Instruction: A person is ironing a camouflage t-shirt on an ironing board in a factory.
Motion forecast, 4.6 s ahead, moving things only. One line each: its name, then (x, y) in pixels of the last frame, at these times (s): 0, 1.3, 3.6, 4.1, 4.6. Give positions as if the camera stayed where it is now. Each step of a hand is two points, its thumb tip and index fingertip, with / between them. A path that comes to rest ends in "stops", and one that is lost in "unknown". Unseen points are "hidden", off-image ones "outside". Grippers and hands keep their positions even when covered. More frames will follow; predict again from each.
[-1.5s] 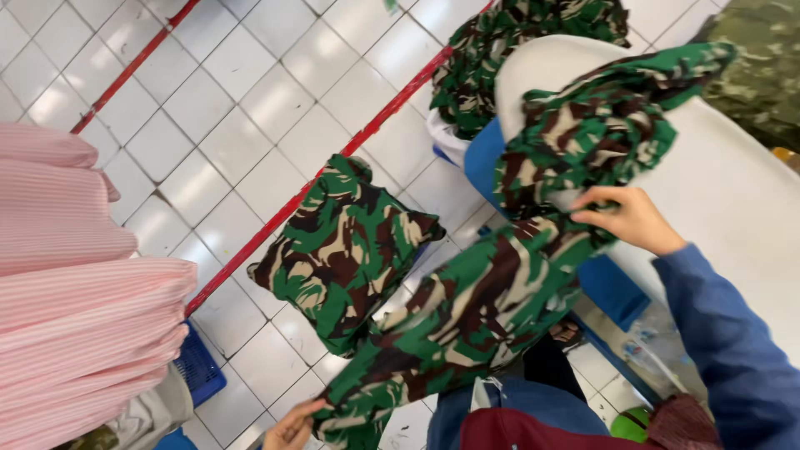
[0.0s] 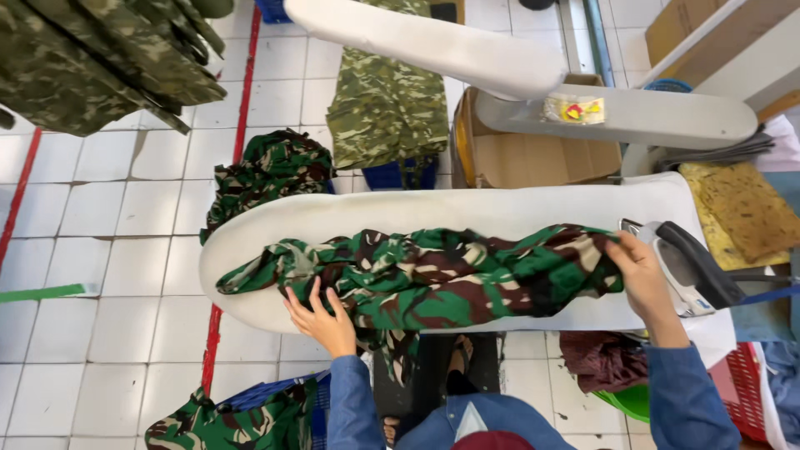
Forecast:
green camouflage t-shirt: (481, 275) (532, 283) (431, 42) (449, 193) (463, 192)
crumpled green camouflage t-shirt: (294, 273) (256, 277) stops
left hand: (332, 297)/(321, 286) (462, 360)/(468, 324) outside (333, 206)/(335, 165) (336, 241)/(343, 208)
right hand: (609, 250)/(602, 246) (579, 368)/(579, 371) (687, 11)/(672, 34) (566, 196)/(567, 183) (593, 219)/(578, 212)

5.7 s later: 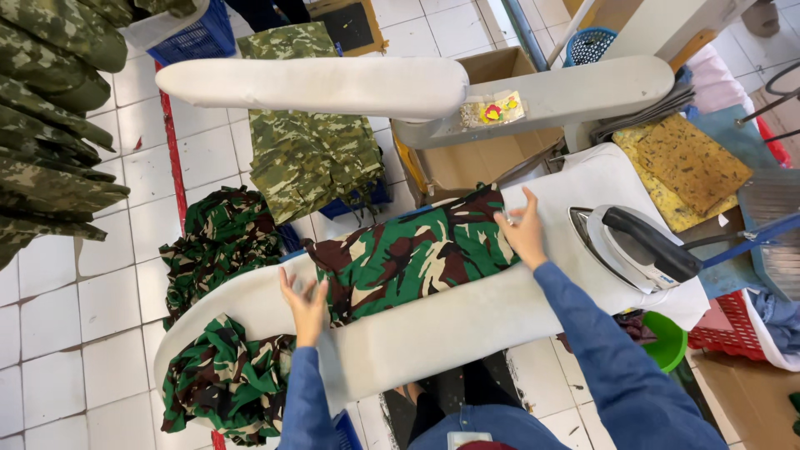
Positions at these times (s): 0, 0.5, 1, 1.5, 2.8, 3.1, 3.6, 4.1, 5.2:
green camouflage t-shirt: (410, 256) (417, 259) (418, 276) (412, 285) (404, 286) (420, 270) (429, 265) (435, 271) (421, 271)
steam iron with black handle: (635, 247) (635, 247) (635, 247) (635, 247) (508, 270) (401, 296) (365, 301) (379, 368) (415, 330)
left hand: (328, 287)/(281, 275) (309, 348)/(282, 341) (368, 353)/(363, 342) (522, 277)/(528, 253) (332, 314)/(333, 288) (305, 302)/(318, 281) (371, 388)/(369, 401) (349, 406)/(353, 409) (327, 307)/(321, 310)
right hand: (497, 220)/(527, 193) (540, 258)/(556, 254) (549, 330)/(543, 296) (568, 294)/(566, 267) (485, 306)/(486, 294) (381, 336)/(386, 321) (347, 328)/(353, 311) (356, 410)/(362, 392) (382, 377)/(378, 357)

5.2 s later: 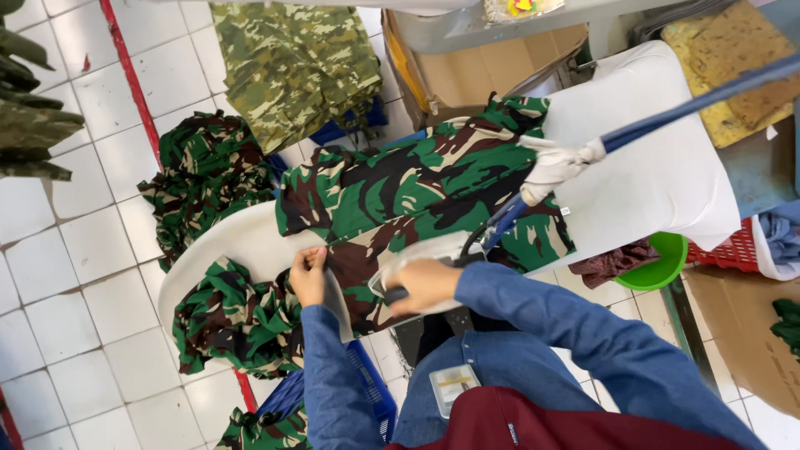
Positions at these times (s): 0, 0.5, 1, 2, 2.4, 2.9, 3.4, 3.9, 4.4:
green camouflage t-shirt: (425, 206) (420, 228) (427, 219) (423, 224) (434, 221) (428, 213) (425, 225) (426, 230) (437, 272)
steam iron with black handle: (425, 273) (644, 189) (681, 168) (668, 169) (598, 238) (425, 312) (658, 173) (673, 167) (673, 167)
left hand: (327, 250)/(321, 252) (369, 375)/(370, 379) (360, 335)/(344, 328) (356, 342)/(346, 353) (354, 340)/(355, 344) (340, 336)/(337, 342) (339, 282)/(326, 287) (328, 315)/(328, 313) (353, 341)/(352, 332)
right hand: (393, 321)/(386, 299) (631, 177)/(637, 165) (643, 171)/(650, 168) (661, 169)/(683, 141) (590, 267)/(584, 246) (394, 361)/(394, 338) (641, 164)/(654, 147) (562, 264)/(580, 276) (558, 291)/(562, 280)

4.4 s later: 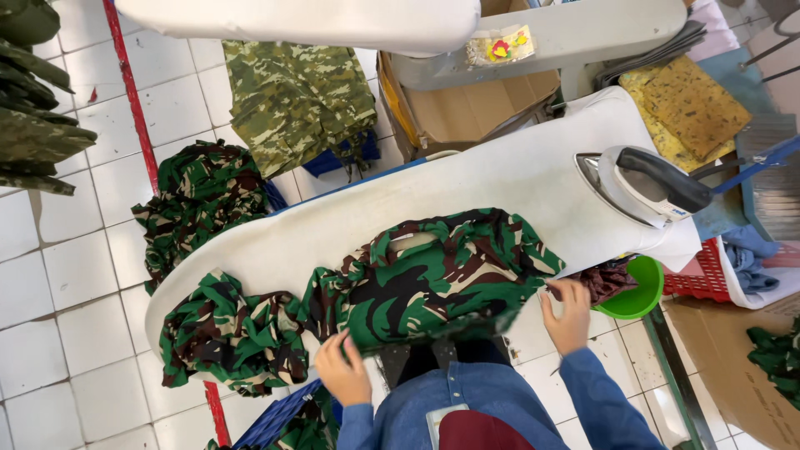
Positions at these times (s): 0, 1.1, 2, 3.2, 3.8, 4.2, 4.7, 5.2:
steam iron with black handle: (644, 184) (644, 184) (625, 232) (503, 227) (445, 190) (484, 244) (395, 247) (387, 229)
left hand: (349, 348)/(348, 340) (508, 238)/(505, 210) (490, 216)/(498, 196) (442, 210)/(417, 193) (377, 237)/(366, 241) (371, 245)/(362, 246) (359, 237)/(341, 246) (346, 273)/(327, 257)
right hand: (546, 300)/(550, 289) (526, 265)/(537, 257) (620, 208)/(607, 200) (489, 201)/(490, 211) (420, 164)/(425, 171) (459, 251)/(463, 253) (366, 255)/(372, 254) (356, 226)/(366, 221)

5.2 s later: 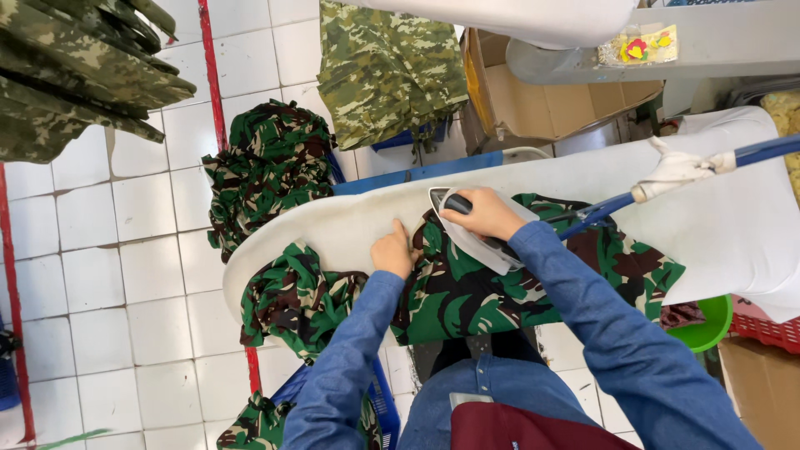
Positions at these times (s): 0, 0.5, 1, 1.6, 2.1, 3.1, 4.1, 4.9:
green camouflage t-shirt: (500, 281) (496, 286) (503, 281) (496, 275) (515, 272) (518, 278) (513, 280) (533, 265)
steam iron with black handle: (478, 228) (501, 230) (489, 227) (415, 230) (489, 249) (565, 278) (590, 255) (565, 313)
left hand: (419, 262)/(403, 243) (410, 241)/(405, 248) (391, 256)/(373, 235) (339, 278)/(334, 266) (391, 248)/(378, 254) (413, 310)/(411, 331) (498, 269)/(492, 254) (495, 259)/(482, 255)
right hand: (446, 219)/(454, 214) (464, 242)/(471, 237) (453, 250)/(456, 242) (383, 262)/(393, 254) (459, 243)/(470, 236) (543, 271)/(550, 256) (503, 332)/(504, 331) (524, 317)/(540, 314)

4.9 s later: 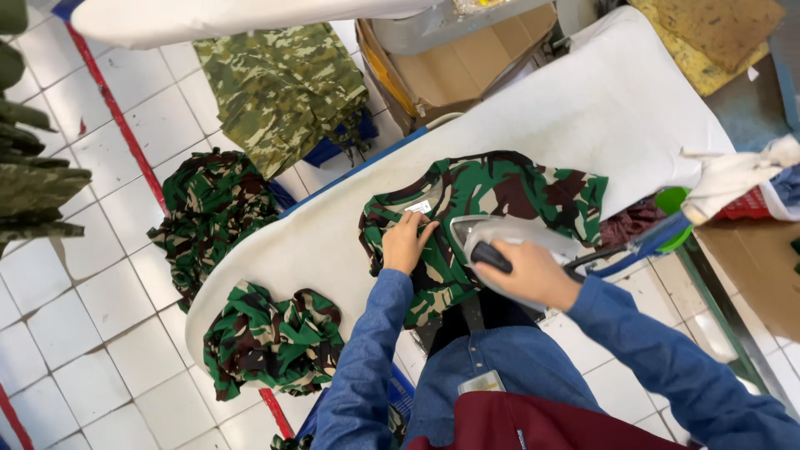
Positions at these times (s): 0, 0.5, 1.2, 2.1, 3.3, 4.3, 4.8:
green camouflage t-shirt: (469, 225) (483, 223) (481, 221) (461, 244) (471, 234) (469, 246) (472, 382)
steam iron with black handle: (512, 259) (465, 266) (641, 171) (643, 134) (587, 194) (645, 96) hidden
left hand: (438, 231)/(426, 232) (421, 223)/(415, 225) (525, 167)/(506, 169) (551, 166)/(534, 165) (496, 196)/(471, 182) (383, 316)/(380, 292) outside
right hand: (474, 277)/(491, 268) (432, 267)/(440, 269) (616, 149)/(623, 159) (574, 230)/(581, 219) (564, 188)/(570, 183) (553, 130)/(539, 100) (461, 223)/(461, 223)

